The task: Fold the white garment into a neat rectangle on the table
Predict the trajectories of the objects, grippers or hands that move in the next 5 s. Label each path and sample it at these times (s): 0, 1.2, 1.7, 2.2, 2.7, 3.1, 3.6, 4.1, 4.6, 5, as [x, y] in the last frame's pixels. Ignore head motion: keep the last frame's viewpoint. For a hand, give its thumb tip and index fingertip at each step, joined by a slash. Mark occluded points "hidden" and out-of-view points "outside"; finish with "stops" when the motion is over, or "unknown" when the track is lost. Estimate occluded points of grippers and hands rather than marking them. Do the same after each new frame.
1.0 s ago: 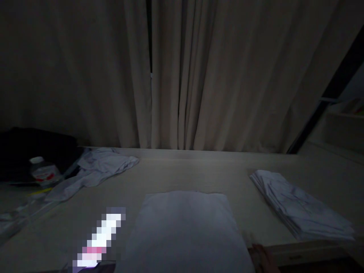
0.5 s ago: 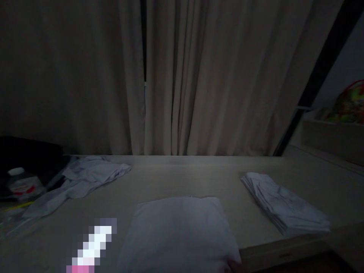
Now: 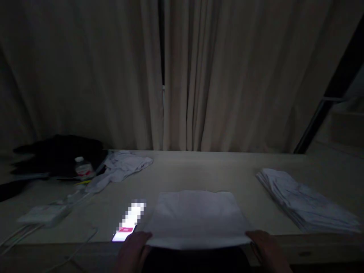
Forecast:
white garment: [197, 221] [197, 204] [195, 209] stops
left hand: [146, 248]/[150, 238] [167, 173]/[162, 170] [154, 220]/[151, 221] [167, 204]/[164, 210] [168, 198]/[165, 200] [164, 188]/[159, 193] [153, 184]/[152, 185] [136, 206]/[137, 205] [159, 212]/[157, 215] [175, 232]/[176, 229]
right hand: [253, 246]/[245, 236] [228, 175]/[229, 170] [233, 211]/[238, 212] [227, 205]/[230, 207] [226, 195]/[229, 200] [227, 185]/[230, 189] [227, 180]/[228, 182] [243, 195]/[243, 196] [236, 208]/[238, 213] [235, 222]/[232, 219]

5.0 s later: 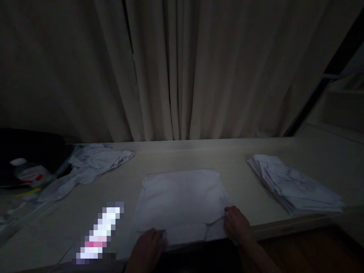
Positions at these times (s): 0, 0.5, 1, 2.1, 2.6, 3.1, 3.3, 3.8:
left hand: [158, 240]/[160, 235] [162, 253]/[170, 249] [163, 242]/[165, 237] [165, 189]/[160, 180] [162, 213]/[159, 202] stops
right hand: [227, 219]/[224, 215] [203, 238]/[201, 236] [206, 223]/[204, 223] [203, 183]/[207, 175] [215, 203]/[218, 192] stops

